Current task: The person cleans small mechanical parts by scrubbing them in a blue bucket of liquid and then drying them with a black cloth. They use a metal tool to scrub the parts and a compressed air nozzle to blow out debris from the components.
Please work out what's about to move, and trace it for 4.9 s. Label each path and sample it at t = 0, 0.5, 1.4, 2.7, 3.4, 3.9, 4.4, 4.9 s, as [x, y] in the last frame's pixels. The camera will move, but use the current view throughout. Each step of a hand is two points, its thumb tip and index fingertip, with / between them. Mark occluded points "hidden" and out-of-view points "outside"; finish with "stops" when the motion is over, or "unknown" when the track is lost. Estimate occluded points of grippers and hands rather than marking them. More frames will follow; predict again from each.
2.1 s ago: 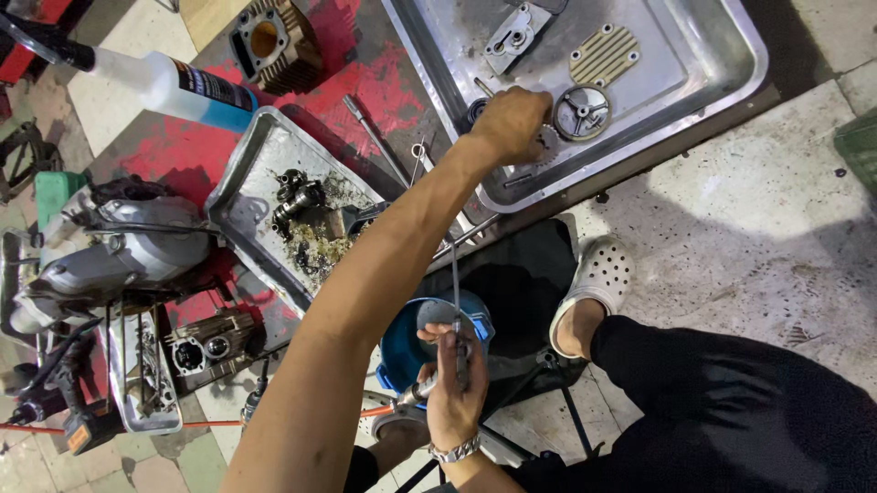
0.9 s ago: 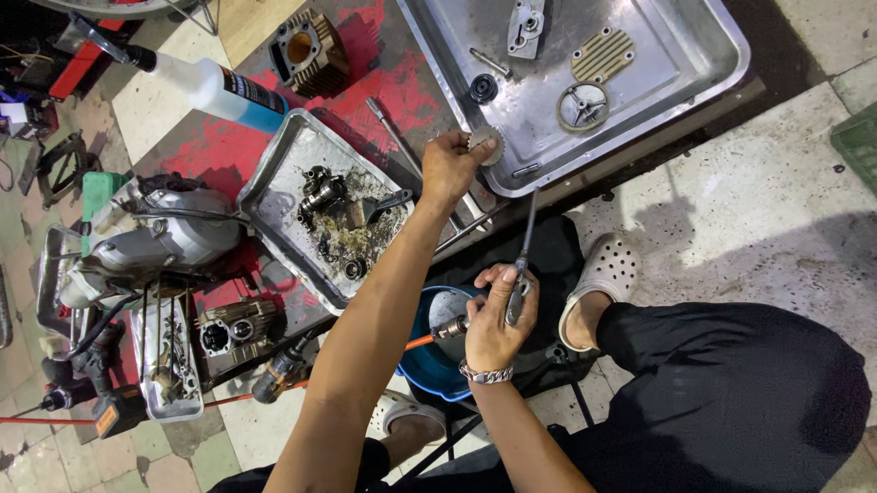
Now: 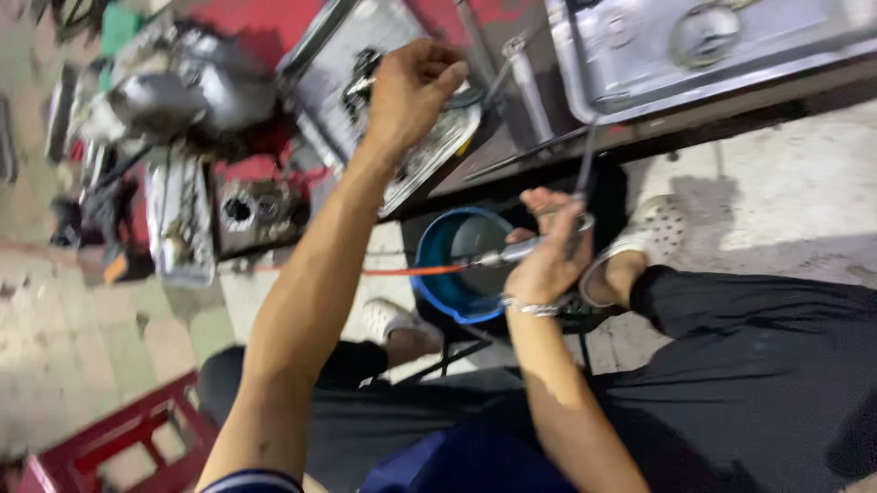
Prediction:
metal air blow gun: [565, 233] [497, 277] [471, 276] [701, 242] [604, 298] [564, 322] [519, 331] [483, 338]
orange air hose: [397, 271] [247, 284] [268, 272] [226, 444] [179, 369] [161, 371] [281, 324] [275, 324]
black and orange impact wrench: hidden hidden hidden [583, 354] [444, 350] [454, 400] outside [860, 284]
left hand: [461, 67]/[458, 61] [367, 277]/[357, 259] [426, 204]/[402, 184] [443, 467]/[432, 318] [501, 425]/[468, 289] [430, 425]/[452, 285] outside outside/[831, 240]
right hand: [578, 202]/[554, 198] [524, 233]/[511, 237] [506, 267]/[485, 261] [705, 272]/[655, 247] [560, 289]/[504, 277] [574, 279]/[551, 272] [515, 292]/[496, 282] [512, 312]/[482, 301]

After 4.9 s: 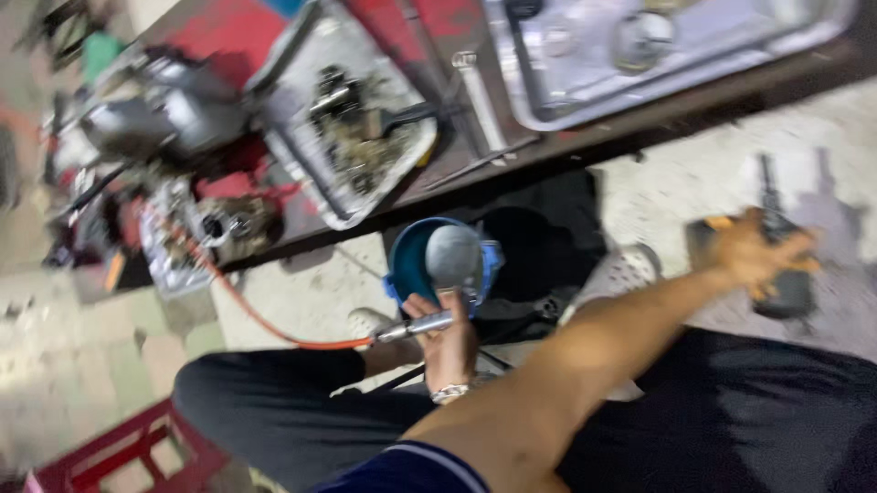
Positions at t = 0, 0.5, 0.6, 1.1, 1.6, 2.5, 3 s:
metal air blow gun: [432, 320] [448, 316] [438, 314] [410, 317] [390, 348] [431, 327] [405, 426]
orange air hose: [254, 315] [238, 314] [300, 340] [178, 366] [177, 378] [256, 302] hidden
black and orange impact wrench: [761, 260] [675, 301] stops
left hand: [813, 242]/[749, 223] [426, 263]/[421, 241] [248, 269]/[217, 262] [116, 349]/[129, 344] [136, 363]/[140, 361] [377, 356]/[370, 334] [684, 338]/[693, 299]
right hand: [460, 298]/[439, 291] [483, 284]/[446, 288] [478, 279]/[437, 283] [437, 297]/[423, 279] [394, 331]/[395, 300] [429, 332]/[440, 336] [749, 366]/[757, 343]

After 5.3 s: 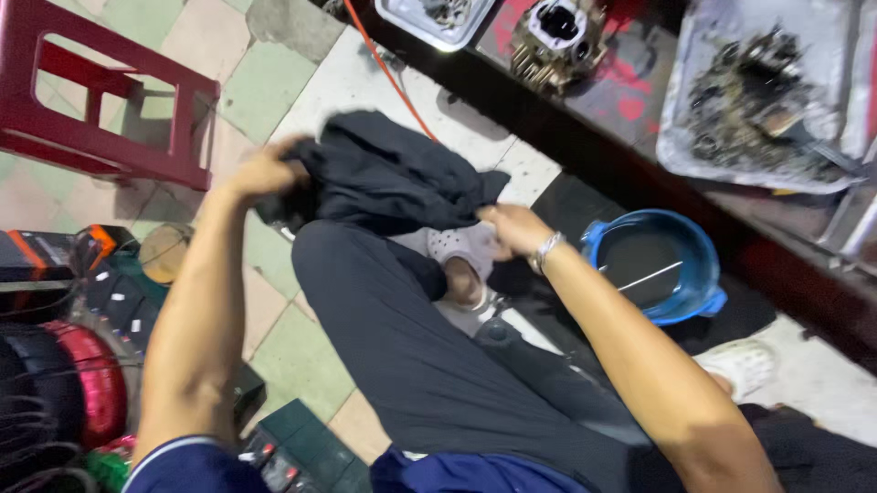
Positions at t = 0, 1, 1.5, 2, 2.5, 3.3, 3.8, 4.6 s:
black cloth: [384, 175] [441, 180] stops
small metal pin: hidden hidden hidden [787, 75] [679, 216] [633, 229] hidden hidden
left hand: [292, 169]/[307, 139] [663, 135]/[657, 125] [772, 15]/[765, 14] [781, 60]/[779, 67] [687, 198]/[686, 201] [645, 237]/[629, 240] [620, 249]/[623, 250] [625, 271]/[622, 267]
right hand: [482, 237]/[484, 204] [615, 327]/[623, 294] [629, 311]/[638, 277] [634, 325]/[643, 288] [641, 345]/[642, 308] [630, 341]/[629, 310] [626, 344]/[620, 307] [629, 334]/[627, 307]

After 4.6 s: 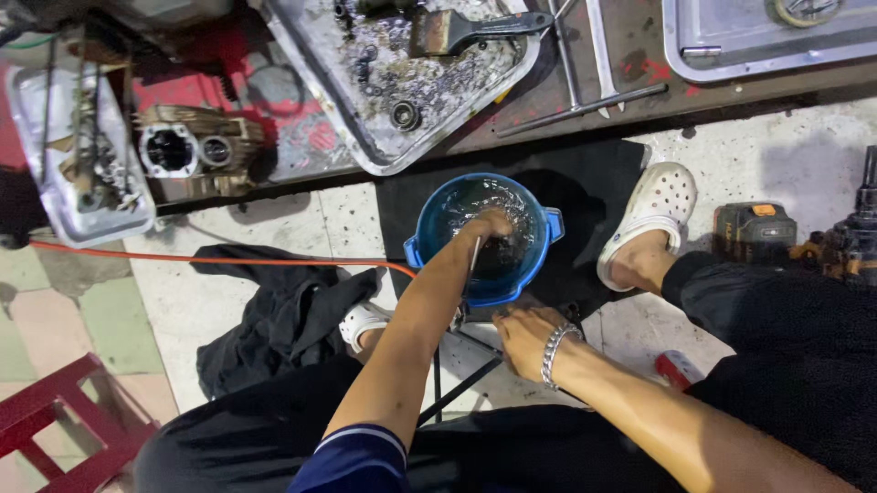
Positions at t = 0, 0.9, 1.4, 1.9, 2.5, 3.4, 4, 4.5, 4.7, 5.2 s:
black cloth: [274, 318] [274, 318] [274, 318] [274, 318] [274, 318] [274, 318] [274, 318] [274, 318] [274, 318] [232, 361]
left hand: [513, 232]/[510, 228] [489, 245]/[487, 236] [486, 240]/[487, 227] [498, 244]/[493, 233] [507, 208]/[507, 199] [518, 213]/[517, 211] [467, 228]/[470, 225] [423, 266]/[421, 258] [325, 331]/[329, 329] [333, 304]/[344, 305]
right hand: [515, 348]/[502, 314] [517, 251]/[517, 239] [510, 259]/[515, 247] [510, 261]/[516, 245] [517, 213]/[510, 209] [525, 221]/[521, 208] [502, 214]/[497, 208] [474, 230]/[469, 225] [415, 321]/[406, 316] [341, 312]/[324, 293]

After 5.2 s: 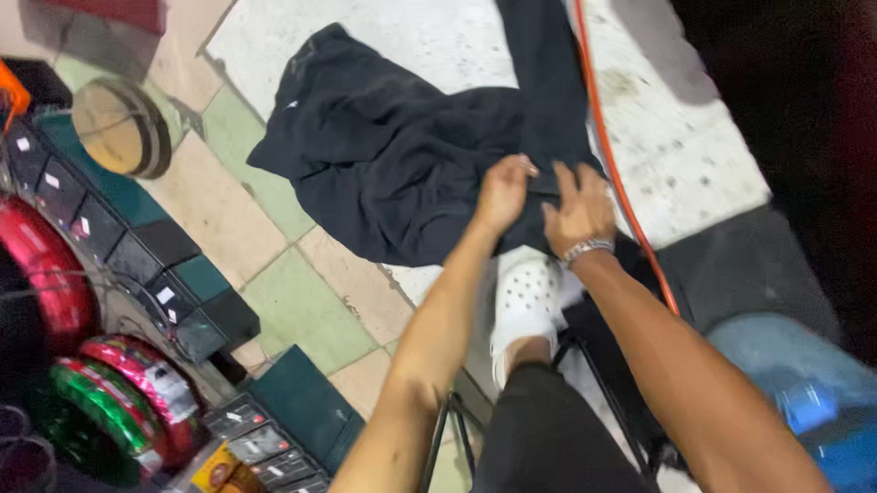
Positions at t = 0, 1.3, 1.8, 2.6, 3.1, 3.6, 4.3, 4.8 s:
metal air blow gun: outside outside outside outside outside [780, 437] [696, 306] [515, 74]
orange air hose: [606, 151] [606, 151] [606, 151] [606, 151] [606, 151] [548, 136] [504, 52] [509, 25]
black cloth: [418, 157] [388, 72] [387, 63] [379, 41] [407, 40] [390, 46] [369, 18] [369, 18]
left hand: [519, 167]/[526, 182] [482, 120]/[476, 76] [473, 102]/[478, 85] [494, 139]/[488, 120] [497, 112]/[504, 120] [496, 126]/[505, 115] [485, 136]/[504, 114] [491, 130]/[505, 110]
right hand: [548, 209]/[562, 171] [522, 119]/[518, 110] [527, 131]/[520, 113] [522, 111]/[522, 112] [670, 291]/[643, 293] [717, 367]/[732, 355] [613, 284]/[657, 240] [520, 121]/[551, 97]

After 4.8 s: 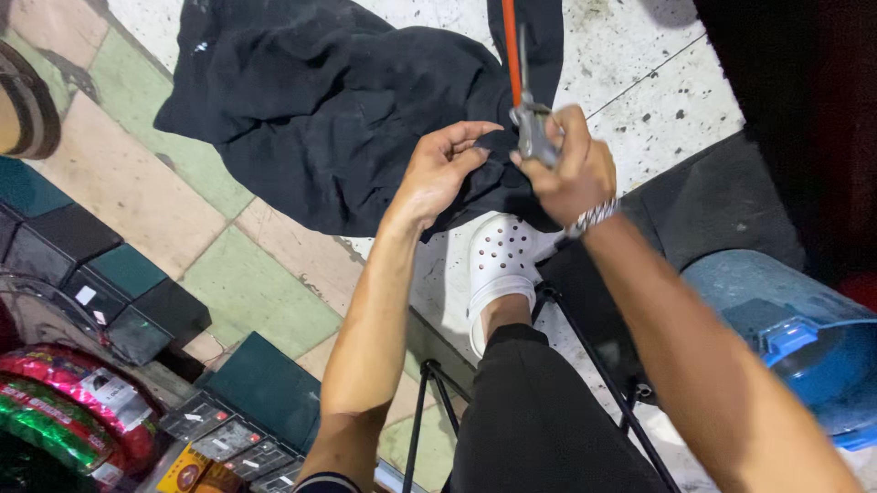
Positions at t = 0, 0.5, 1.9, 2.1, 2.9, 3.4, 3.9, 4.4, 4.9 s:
metal air blow gun: [532, 130] [522, 75] [571, 227] [592, 208] [583, 193] [573, 205] [572, 238] [554, 241] [557, 232]
orange air hose: [511, 48] [491, 66] [503, 184] [507, 191] [508, 205] [497, 191] [481, 181] [463, 181] [462, 181]
small metal pin: hidden [489, 149] [480, 142] [485, 145] [487, 158] [483, 150] [471, 134] hidden hidden
left hand: [481, 158]/[496, 133] [488, 154]/[502, 143] [481, 150]/[487, 122] [483, 156]/[486, 127] [483, 164]/[483, 140] [484, 159]/[484, 132] [459, 144]/[474, 123] [463, 134]/[468, 116] [467, 138]/[454, 122]
right hand: [517, 151]/[555, 127] [521, 90]/[547, 34] [545, 227]/[563, 234] [557, 199]/[572, 228] [544, 187]/[568, 226] [543, 204]/[553, 219] [556, 247]/[553, 243] [551, 259]/[545, 249] [568, 252]/[558, 244]

